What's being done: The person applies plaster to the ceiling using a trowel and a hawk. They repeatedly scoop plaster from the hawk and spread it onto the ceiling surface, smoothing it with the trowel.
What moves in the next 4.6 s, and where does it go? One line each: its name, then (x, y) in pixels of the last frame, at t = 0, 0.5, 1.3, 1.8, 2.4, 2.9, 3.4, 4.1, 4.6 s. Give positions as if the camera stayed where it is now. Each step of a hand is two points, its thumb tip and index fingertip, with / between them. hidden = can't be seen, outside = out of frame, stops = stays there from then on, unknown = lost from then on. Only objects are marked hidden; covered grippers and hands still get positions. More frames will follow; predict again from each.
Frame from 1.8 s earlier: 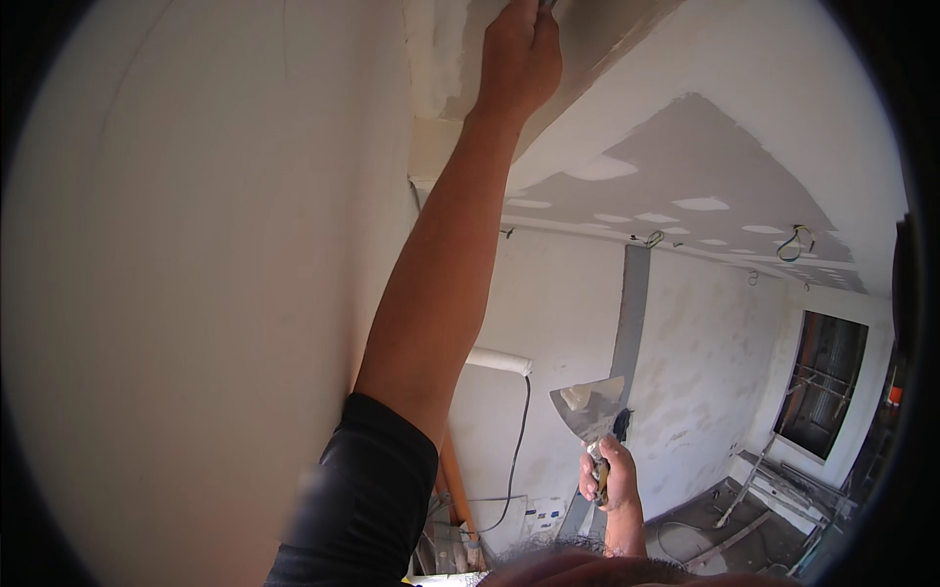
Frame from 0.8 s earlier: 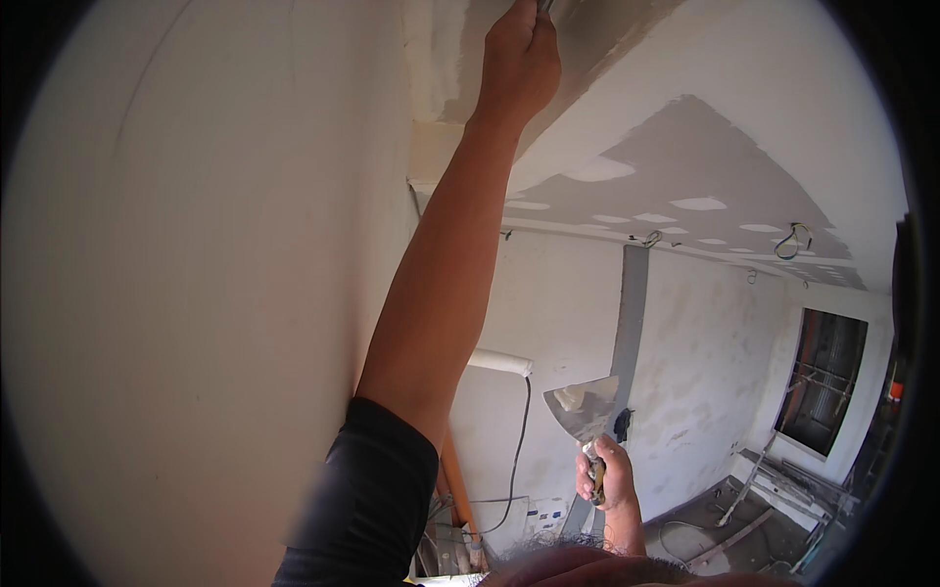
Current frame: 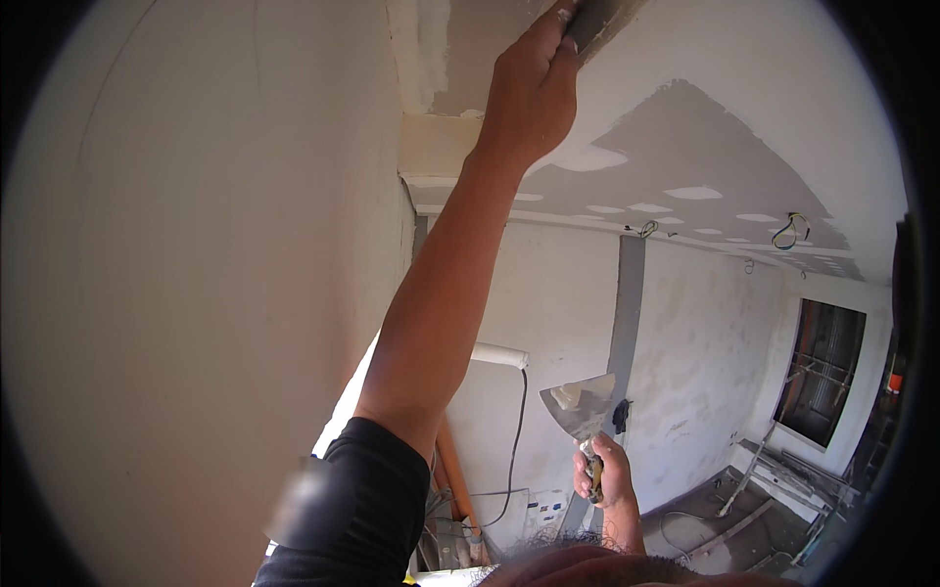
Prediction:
dark rectangular plastering blade: (592, 21) (620, 48) outside outside (507, 14) (514, 14) (510, 22) (540, 25) (587, 40)
left hand: (570, 38)/outside (584, 105)/(606, 50) outside outside (498, 21)/(503, 5) (507, 16)/(504, 2) (506, 15)/(505, 0) (530, 27)/(530, 5) (561, 82)/(573, 42)

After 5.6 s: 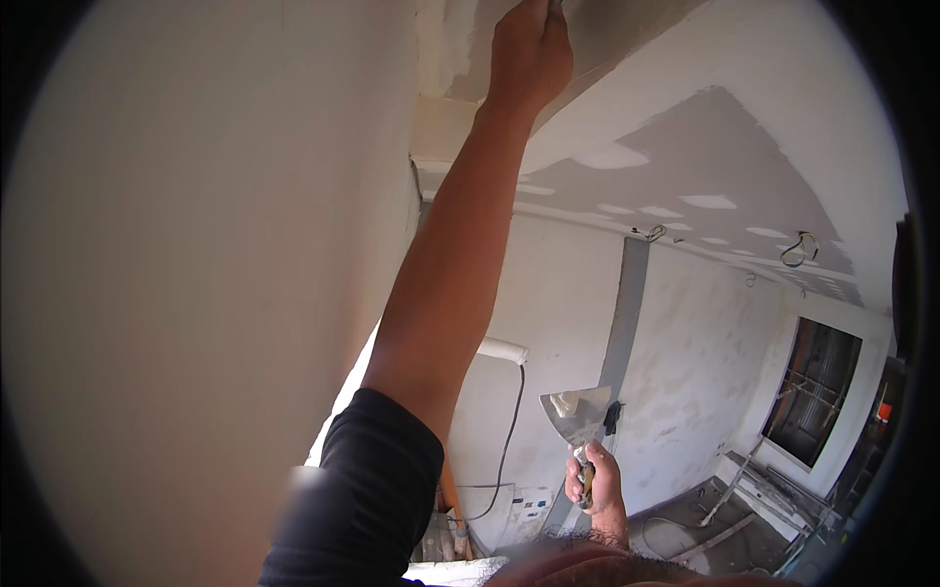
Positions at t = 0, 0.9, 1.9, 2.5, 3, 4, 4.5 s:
dark rectangular plastering blade: (555, 6) outside (654, 32) (659, 90) (540, 29) (556, 32) (613, 65)
left hand: (550, 2)/outside outside (622, 80)/(636, 34) (620, 135)/(646, 74) (538, 40)/(537, 20) (552, 25)/(556, 4) (587, 98)/(600, 64)

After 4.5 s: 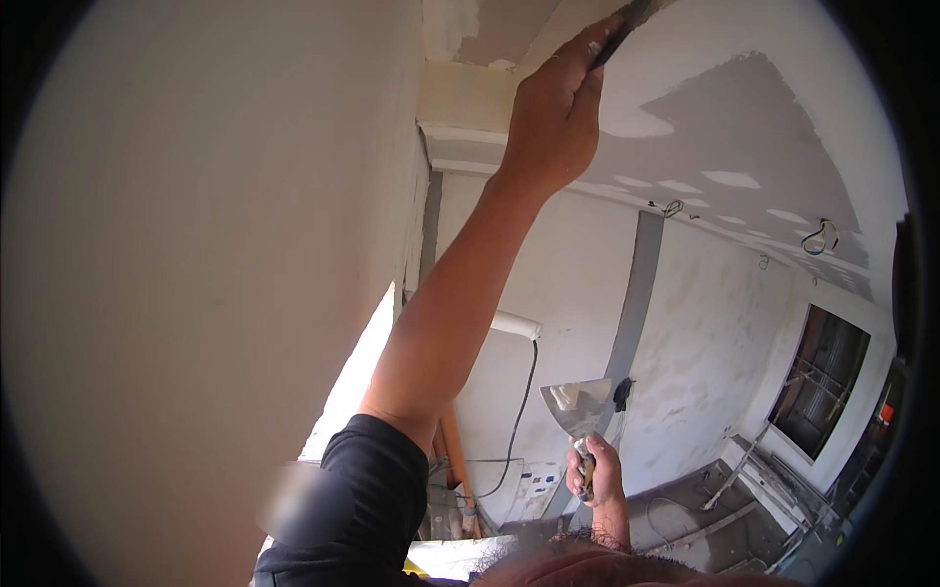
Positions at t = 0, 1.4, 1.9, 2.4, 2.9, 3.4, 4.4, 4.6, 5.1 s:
dark rectangular plastering blade: (620, 32) (498, 363) (510, 379) (479, 97) (516, 42) (533, 56) (576, 94) (575, 109) (496, 249)
wide putty knife with yellow handle: (577, 412) (575, 399) (567, 400) (605, 399) (611, 408) (614, 411) (605, 411) stops
left hand: (591, 68)/(605, 32) (492, 391)/(501, 382) (482, 401)/(507, 378) (463, 137)/(466, 123) (510, 35)/(513, 11) (516, 35)/(522, 11) (543, 134)/(560, 102) (544, 149)/(562, 116) (488, 274)/(493, 249)
right hand: (593, 439)/(575, 442) (595, 430)/(574, 437) (593, 429)/(569, 430) (616, 432)/(597, 432) (623, 438)/(602, 437) (623, 442)/(605, 441) (616, 443)/(597, 443) stops

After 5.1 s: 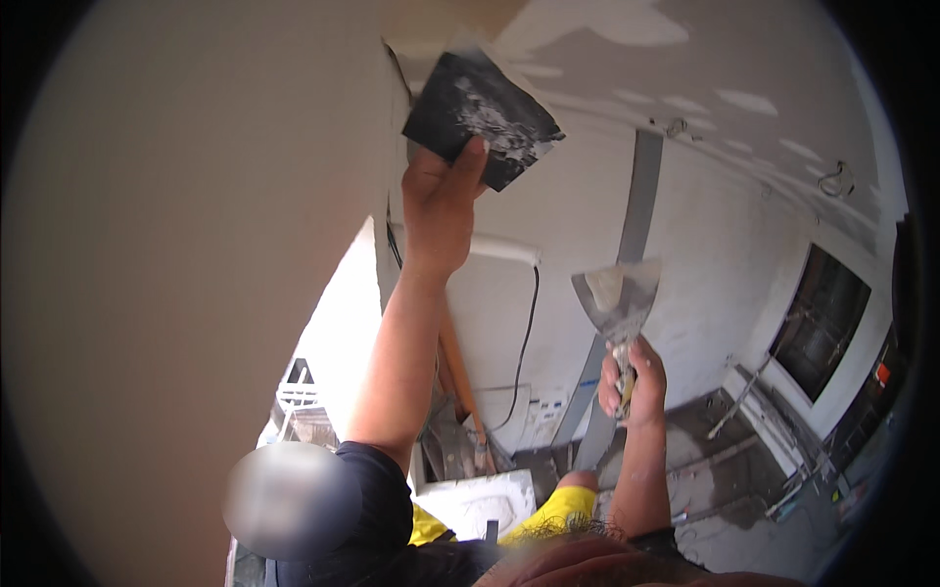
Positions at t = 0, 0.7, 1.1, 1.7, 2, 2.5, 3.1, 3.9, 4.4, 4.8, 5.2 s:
dark rectangular plastering blade: (482, 117) (510, 263) (505, 309) (472, 337) (480, 354) (478, 387) (492, 353) (485, 369) (511, 400) (499, 387) (495, 404)
wide putty knife with yellow handle: (618, 307) (598, 301) (586, 298) (564, 362) (530, 372) (521, 369) (514, 395) (566, 376) (536, 394) (538, 401) (570, 397)
left hand: (475, 144)/(478, 119) (506, 298)/(515, 280) (508, 321)/(509, 314) (470, 343)/(503, 337) (476, 365)/(492, 373) (491, 381)/(496, 394) (491, 367)/(507, 361) (460, 376)/(457, 368) (491, 401)/(499, 393) (477, 394)/(480, 378) (478, 410)/(481, 398)
right hand: (637, 342)/(612, 347) (627, 338)/(600, 347) (626, 334)/(601, 347) (591, 386)/(579, 404) (561, 396)/(549, 413) (559, 389)/(541, 406) (549, 417)/(527, 432) (570, 407)/(558, 414) (553, 425)/(550, 402) (561, 431)/(560, 426) (566, 430)/(560, 434)

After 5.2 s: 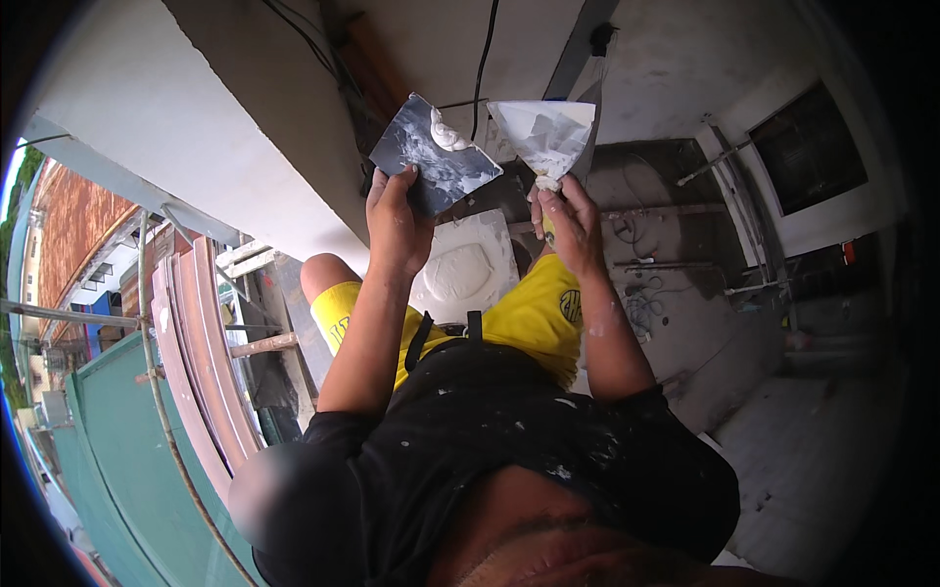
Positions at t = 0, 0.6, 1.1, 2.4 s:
dark rectangular plastering blade: (433, 156) (448, 158) (422, 133) (446, 177)
wide putty knife with yellow handle: (546, 142) (504, 164) (552, 143) (552, 171)
left hand: (408, 169)/(412, 148) (426, 168)/(427, 145) (400, 151)/(401, 128) (413, 182)/(425, 160)
right hand: (542, 192)/(533, 195) (518, 213)/(519, 202) (553, 180)/(553, 176) (529, 217)/(530, 195)

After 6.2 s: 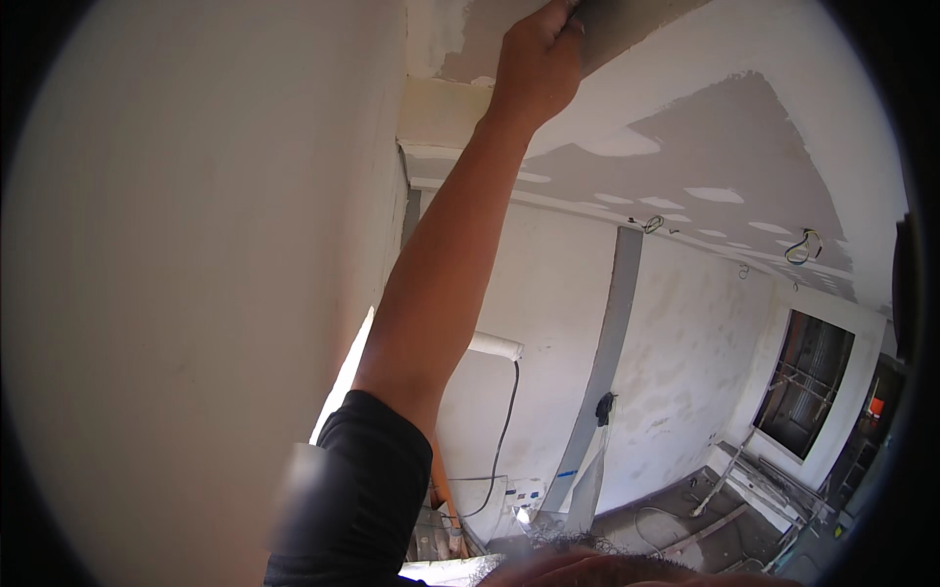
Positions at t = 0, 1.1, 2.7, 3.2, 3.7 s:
dark rectangular plastering blade: (579, 10) (526, 54) (531, 42) (577, 66) (472, 70)
left hand: (573, 14)/outside (528, 78)/(525, 53) (529, 38)/(526, 20) (547, 108)/(561, 72) (475, 89)/(481, 73)

